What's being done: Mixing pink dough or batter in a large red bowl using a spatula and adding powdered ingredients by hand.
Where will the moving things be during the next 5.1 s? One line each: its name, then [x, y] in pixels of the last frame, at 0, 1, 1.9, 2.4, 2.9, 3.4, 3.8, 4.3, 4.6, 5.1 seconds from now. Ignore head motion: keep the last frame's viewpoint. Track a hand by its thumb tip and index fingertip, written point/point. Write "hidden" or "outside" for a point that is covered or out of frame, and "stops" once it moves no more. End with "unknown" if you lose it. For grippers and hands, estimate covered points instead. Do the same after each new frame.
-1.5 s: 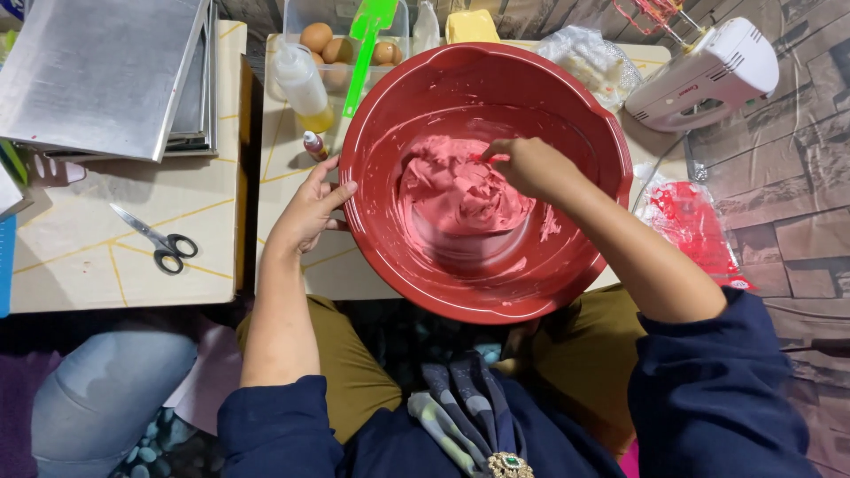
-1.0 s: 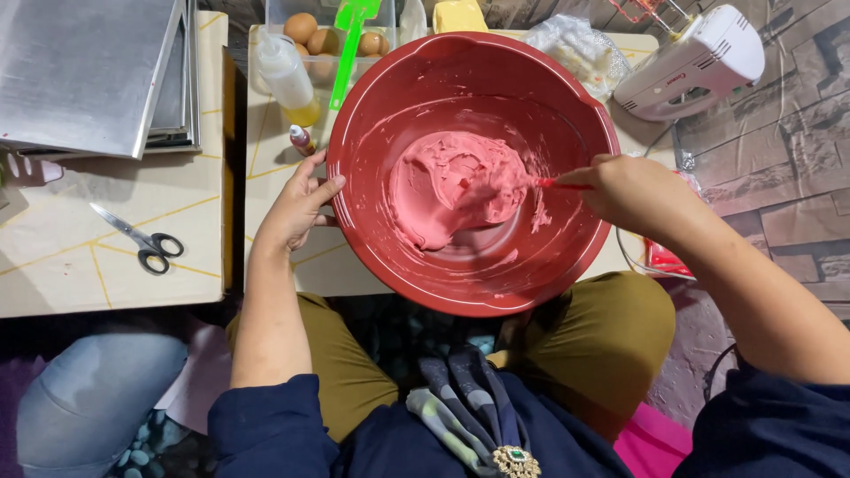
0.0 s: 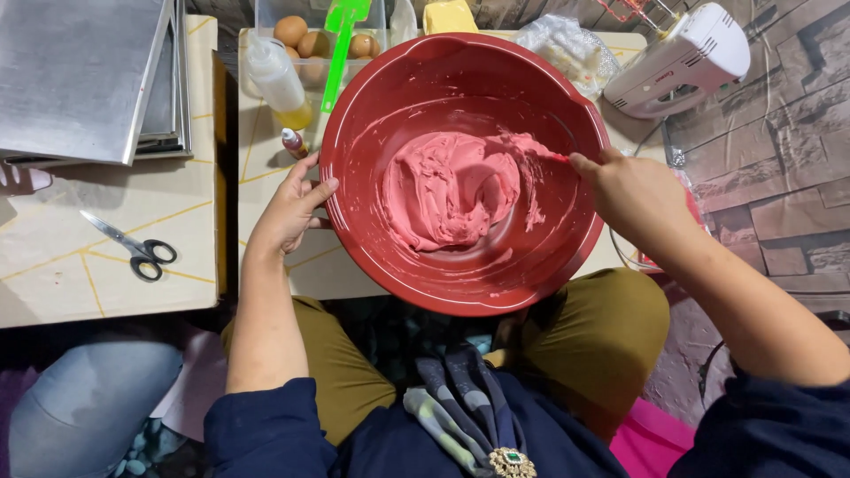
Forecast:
red spatula: [564, 159] [509, 186] [546, 230] [538, 158] [460, 148] [554, 167] [557, 181] [470, 245] [469, 185] [546, 179]
right hand: [608, 186]/[580, 161] [527, 196]/[523, 190] [572, 239]/[561, 237] [557, 176]/[562, 178] [456, 160]/[454, 159] [577, 172]/[572, 172] [586, 184]/[588, 189] [484, 256]/[478, 249] [489, 200]/[483, 204] [575, 196]/[569, 185]

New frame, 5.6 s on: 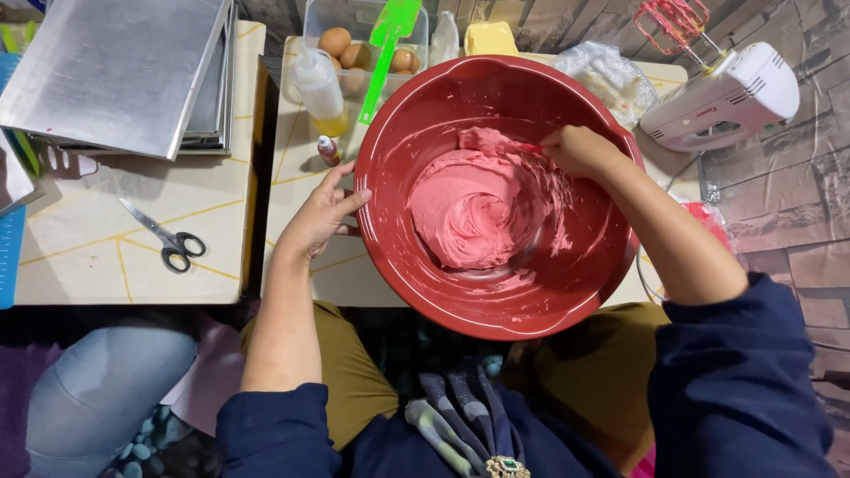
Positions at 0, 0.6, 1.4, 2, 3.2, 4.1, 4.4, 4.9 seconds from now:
red spatula: [534, 149] [504, 219] [588, 209] [547, 273] [480, 246] [582, 220] [583, 184] [499, 143]
right hand: [548, 151]/[543, 153] [512, 223]/[512, 227] [616, 215]/[618, 223] [564, 282]/[565, 283] [494, 254]/[485, 241] [622, 245]/[604, 226] [611, 208]/[603, 206] [514, 145]/[506, 151]

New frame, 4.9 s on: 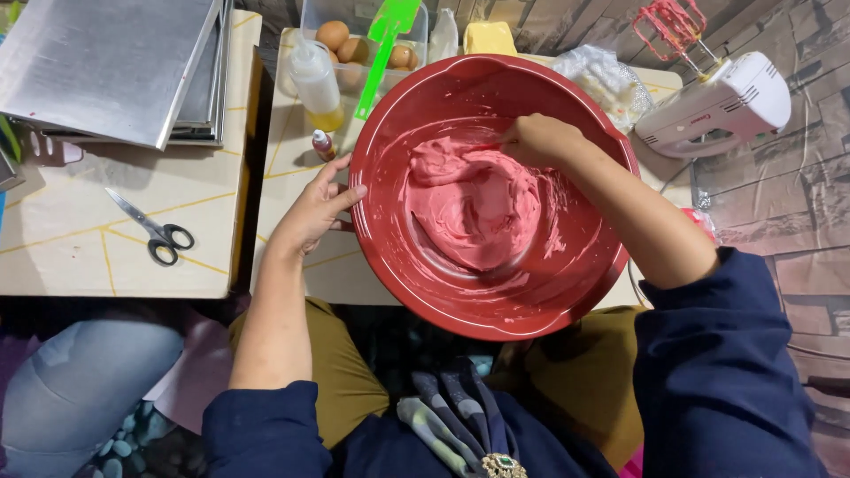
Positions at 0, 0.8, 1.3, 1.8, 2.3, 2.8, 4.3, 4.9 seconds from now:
red spatula: [494, 145] [591, 176] [594, 233] [489, 245] [575, 217] [535, 165] [588, 235] [497, 204]
right hand: [509, 148]/[501, 153] [621, 185]/[608, 160] [620, 242]/[623, 244] [499, 254]/[502, 257] [593, 241]/[591, 217] [550, 172]/[541, 168] [620, 240]/[618, 242] [510, 223]/[515, 227]

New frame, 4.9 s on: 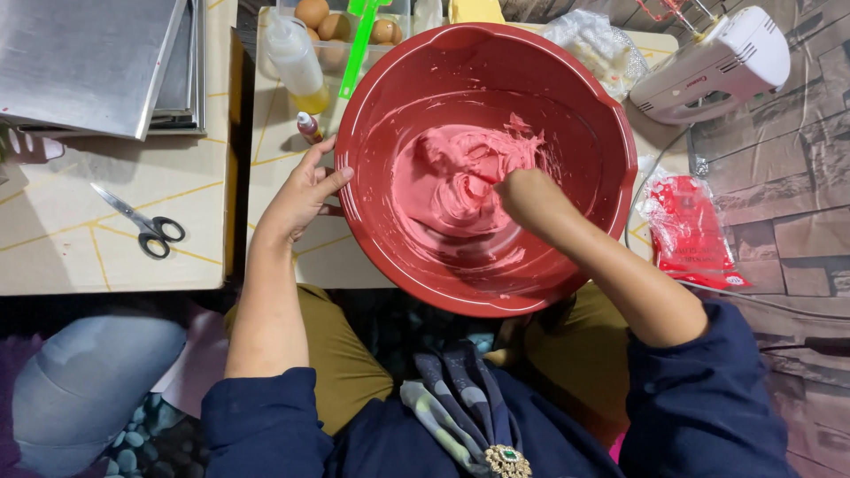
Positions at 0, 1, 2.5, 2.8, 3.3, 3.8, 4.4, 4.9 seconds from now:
red spatula: [489, 179] [440, 156] [522, 202] [574, 167] [564, 150] [517, 235] [574, 154] [509, 219]
right hand: [503, 199]/[509, 202] [446, 156]/[438, 153] [534, 206]/[520, 198] [595, 179]/[585, 166] [591, 157]/[592, 161] [520, 244]/[525, 243] [588, 169]/[585, 156] [535, 237]/[514, 220]

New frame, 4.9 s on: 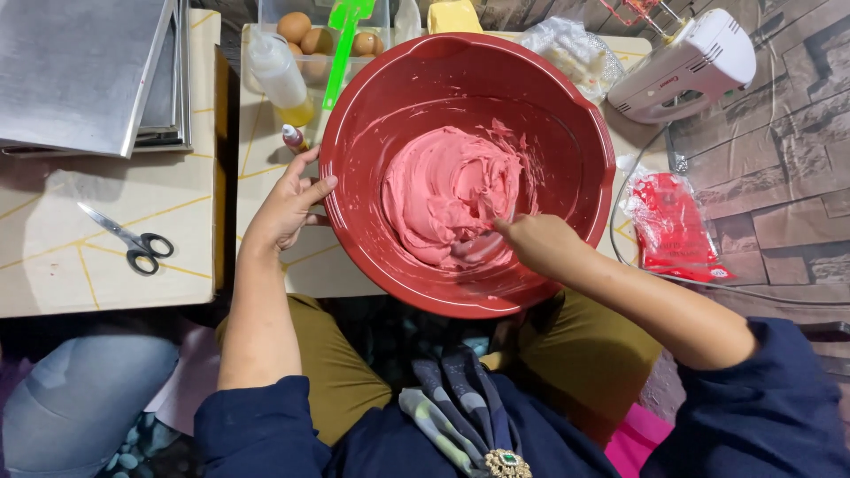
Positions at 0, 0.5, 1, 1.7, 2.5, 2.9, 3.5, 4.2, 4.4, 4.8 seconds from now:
red spatula: [497, 220] [538, 224] [533, 161] [549, 216] [518, 219] [548, 173] [442, 121] [552, 151] [534, 121] [559, 197]
right hand: [523, 237]/[502, 222] [562, 239]/[550, 233] [556, 173]/[547, 165] [578, 228]/[562, 224] [560, 236]/[538, 219] [572, 201]/[568, 199] [451, 123]/[453, 125] [567, 156]/[570, 154] [555, 124]/[553, 117] [586, 196]/[588, 204]

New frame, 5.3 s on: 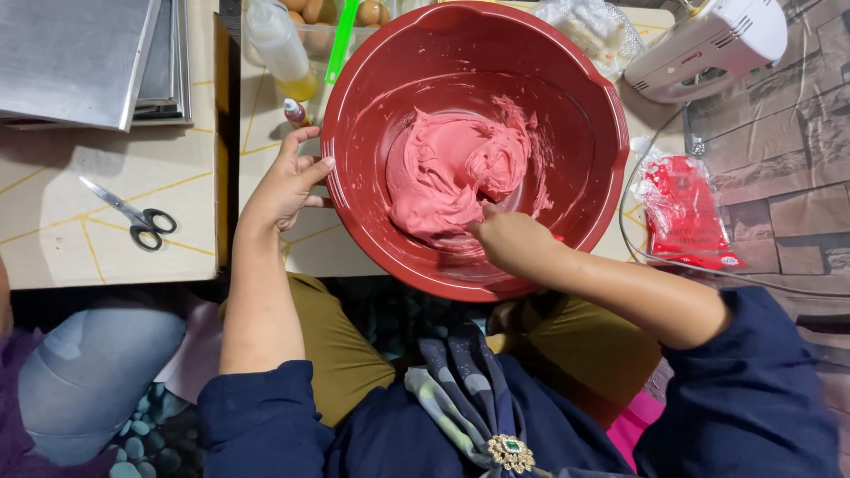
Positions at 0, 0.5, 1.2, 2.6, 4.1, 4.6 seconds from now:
red spatula: [483, 218] [527, 143] [446, 150] [549, 193] [501, 221] [500, 231]
right hand: [494, 240]/[485, 234] [540, 153]/[556, 158] [454, 157]/[447, 150] [565, 198]/[552, 181] [531, 224]/[525, 234] [531, 234]/[525, 244]

